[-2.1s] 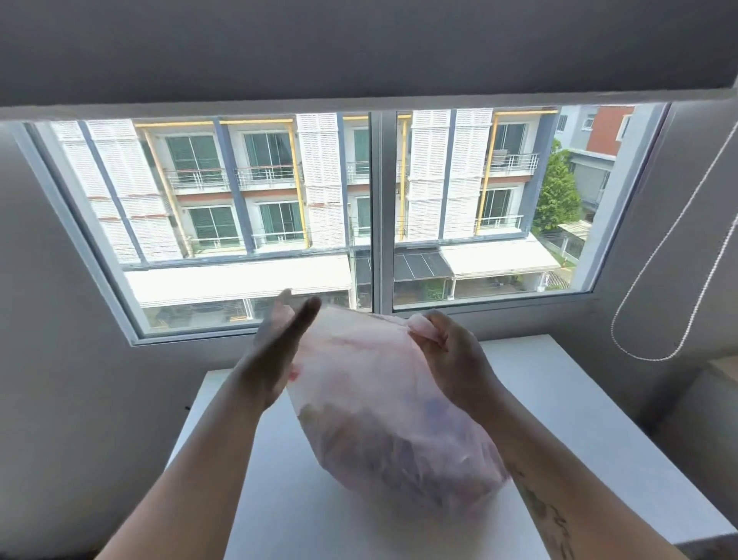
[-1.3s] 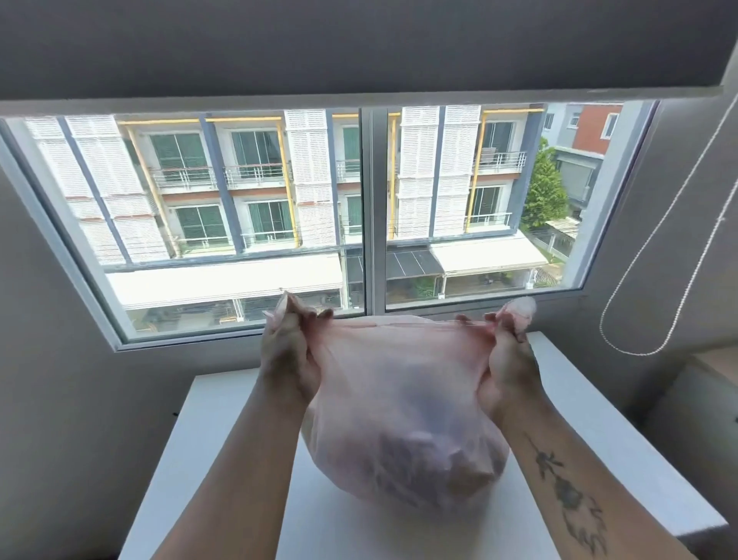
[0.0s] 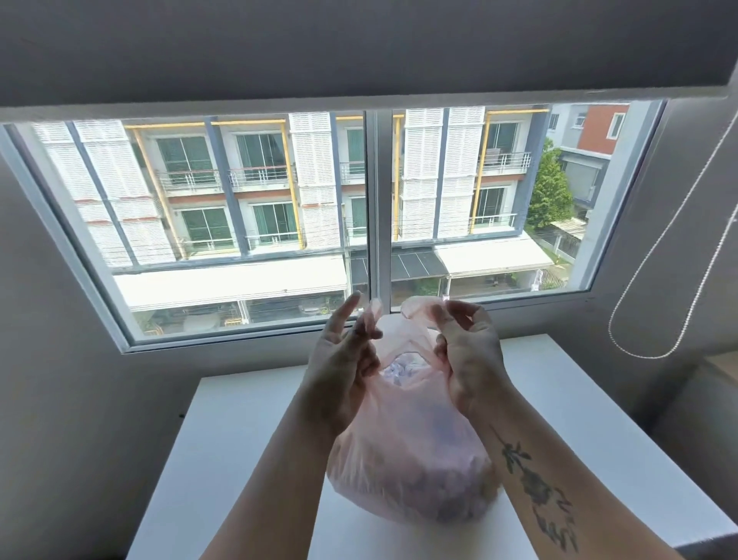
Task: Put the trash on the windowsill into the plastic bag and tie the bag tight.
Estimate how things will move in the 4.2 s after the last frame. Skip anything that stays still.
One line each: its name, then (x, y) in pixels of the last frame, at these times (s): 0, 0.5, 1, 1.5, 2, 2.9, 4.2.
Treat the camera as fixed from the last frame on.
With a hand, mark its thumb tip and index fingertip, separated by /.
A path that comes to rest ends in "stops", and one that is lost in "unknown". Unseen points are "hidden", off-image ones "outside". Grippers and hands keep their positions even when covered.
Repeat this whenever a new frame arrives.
left hand: (374, 318)/(370, 299) (385, 308)/(387, 321) (357, 306)/(367, 328) (357, 300)/(361, 326) (382, 321)/(360, 337) (366, 317)/(360, 330) (330, 331)/(328, 345)
right hand: (433, 304)/(441, 302) (393, 319)/(390, 323) (414, 314)/(409, 318) (384, 359)/(385, 366) (393, 341)/(388, 349) (426, 318)/(428, 318) (488, 320)/(477, 330)

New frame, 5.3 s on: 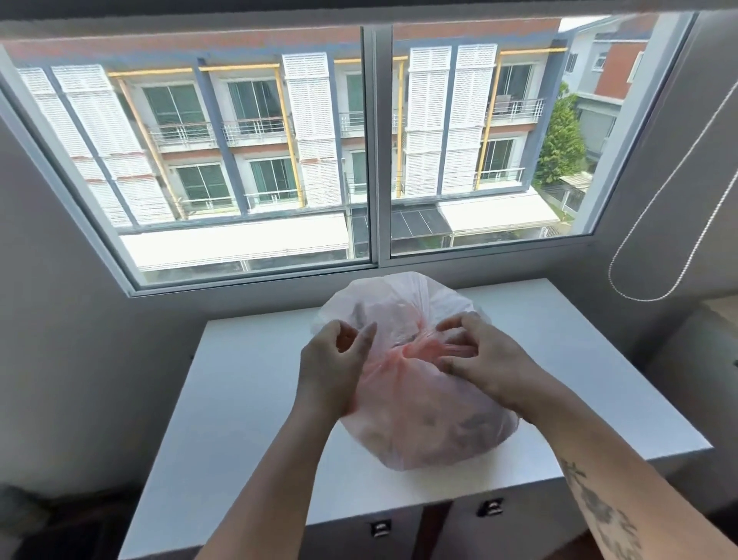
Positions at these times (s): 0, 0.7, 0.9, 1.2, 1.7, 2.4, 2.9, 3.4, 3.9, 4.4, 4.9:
pink plastic bag of trash: (415, 375) (409, 371) (413, 357) (417, 347) (428, 358) (439, 377) (446, 383) (440, 386) (517, 380) outside outside
left hand: (374, 325)/(361, 347) (367, 355)/(368, 364) (367, 318)/(362, 333) (350, 281)/(362, 289) (318, 290)/(328, 298) (435, 232)/(434, 242) (437, 242)/(435, 251) (384, 256)/(370, 270) (449, 318)/(456, 323) (730, 318)/(729, 323) outside
right hand: (434, 361)/(435, 333) (452, 313)/(457, 320) (471, 288)/(469, 300) (481, 274)/(480, 286) (510, 268)/(506, 278) (455, 309)/(463, 277) (470, 286)/(471, 304) (459, 267)/(457, 289) (549, 266)/(530, 260) outside outside

